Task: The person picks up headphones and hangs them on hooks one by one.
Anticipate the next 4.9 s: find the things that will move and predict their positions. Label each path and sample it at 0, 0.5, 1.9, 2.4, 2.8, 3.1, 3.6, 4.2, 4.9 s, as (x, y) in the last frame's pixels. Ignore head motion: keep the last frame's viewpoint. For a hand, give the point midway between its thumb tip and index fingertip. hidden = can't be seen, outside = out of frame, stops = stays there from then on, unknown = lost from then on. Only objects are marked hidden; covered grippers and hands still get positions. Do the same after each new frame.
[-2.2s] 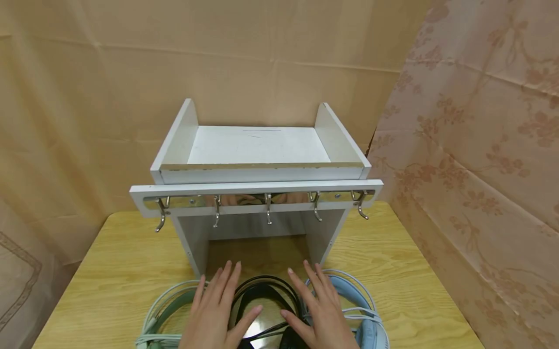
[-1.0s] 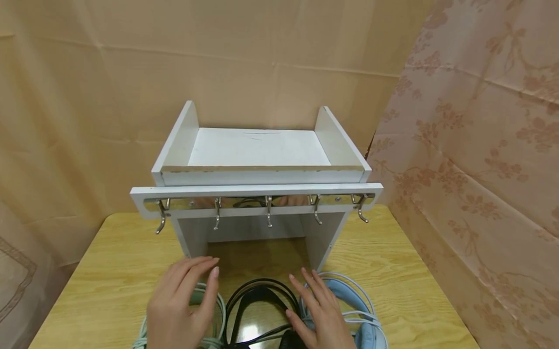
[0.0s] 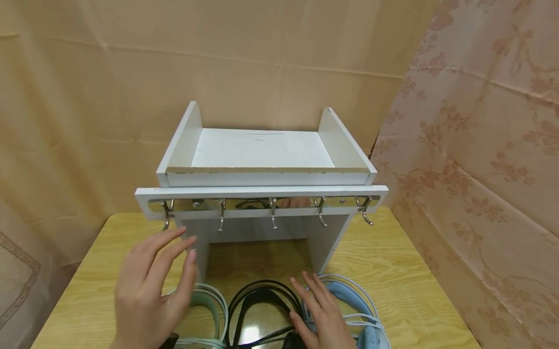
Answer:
left hand: (194, 249) (167, 218) (165, 189) stops
right hand: (290, 296) (288, 297) (293, 300) (294, 300) (290, 305) (285, 308) (271, 313) (250, 323) (218, 342)

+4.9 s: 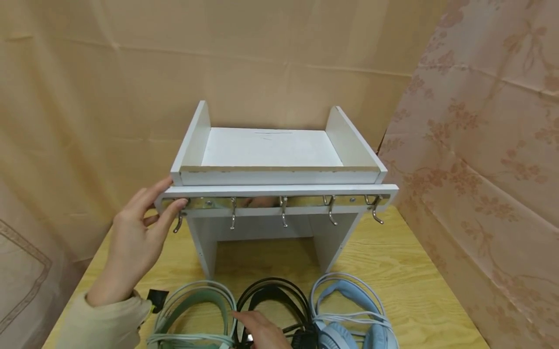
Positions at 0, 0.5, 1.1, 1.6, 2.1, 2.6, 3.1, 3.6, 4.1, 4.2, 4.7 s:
mint green headphones: (193, 335) (193, 335) (193, 335) (190, 337) (189, 337) (188, 337) (188, 339) (186, 336) (184, 333) (184, 332) (183, 326)
right hand: (229, 338) outside outside outside outside outside outside outside outside stops

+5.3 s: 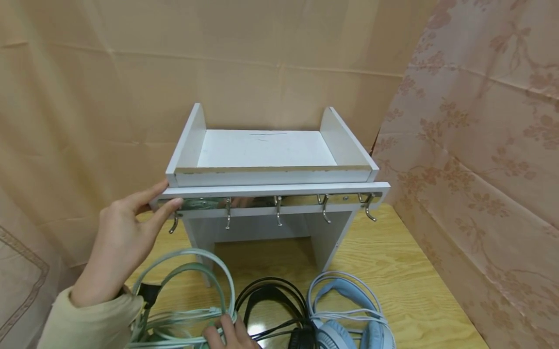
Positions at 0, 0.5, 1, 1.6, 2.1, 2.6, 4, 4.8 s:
mint green headphones: (182, 317) (183, 309) (184, 302) (188, 295) (191, 290) (193, 282) (190, 275) (187, 269)
right hand: (201, 345) (205, 333) (207, 327) (213, 321) (211, 318) (209, 313) (214, 305) (208, 296)

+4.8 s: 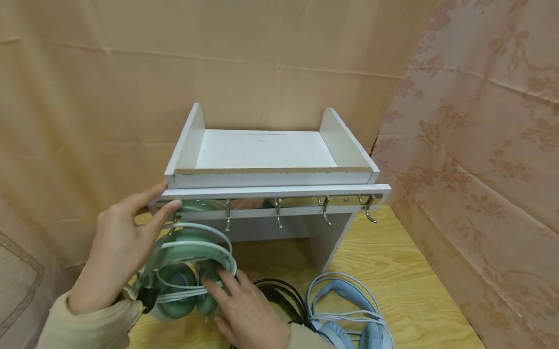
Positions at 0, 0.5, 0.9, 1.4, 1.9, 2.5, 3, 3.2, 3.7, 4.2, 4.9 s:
black headphones: (287, 314) (287, 314) (287, 314) (287, 314) (287, 314) (287, 314) (287, 314) (287, 314) (287, 314) (287, 314) (270, 332)
right hand: (207, 298) (205, 298) (206, 300) (208, 308) (223, 316) (248, 324) (262, 335) (266, 338) (277, 345) (286, 343) (294, 348)

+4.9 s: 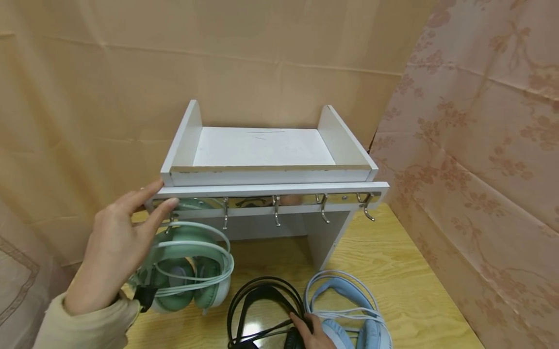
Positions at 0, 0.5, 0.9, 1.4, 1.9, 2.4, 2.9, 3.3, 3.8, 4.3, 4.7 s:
black headphones: (266, 331) (266, 330) (266, 330) (266, 330) (266, 329) (266, 329) (267, 326) (270, 320) (272, 311) (274, 304) (276, 298)
right hand: (292, 346) (289, 336) (289, 340) (288, 344) (286, 343) (287, 338) (285, 338) (289, 330) (290, 321) stops

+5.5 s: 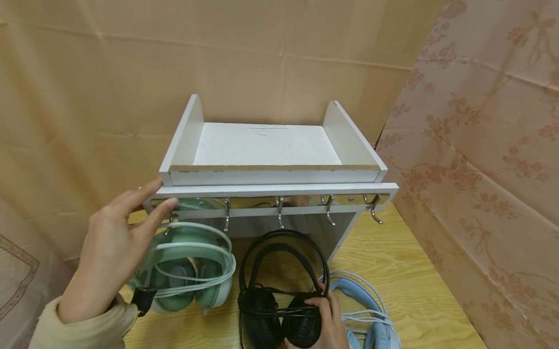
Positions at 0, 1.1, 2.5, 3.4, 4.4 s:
black headphones: (282, 295) (289, 289) (293, 290) (289, 283) (286, 274)
right hand: (296, 319) (301, 313) (305, 309) (302, 305) (299, 295)

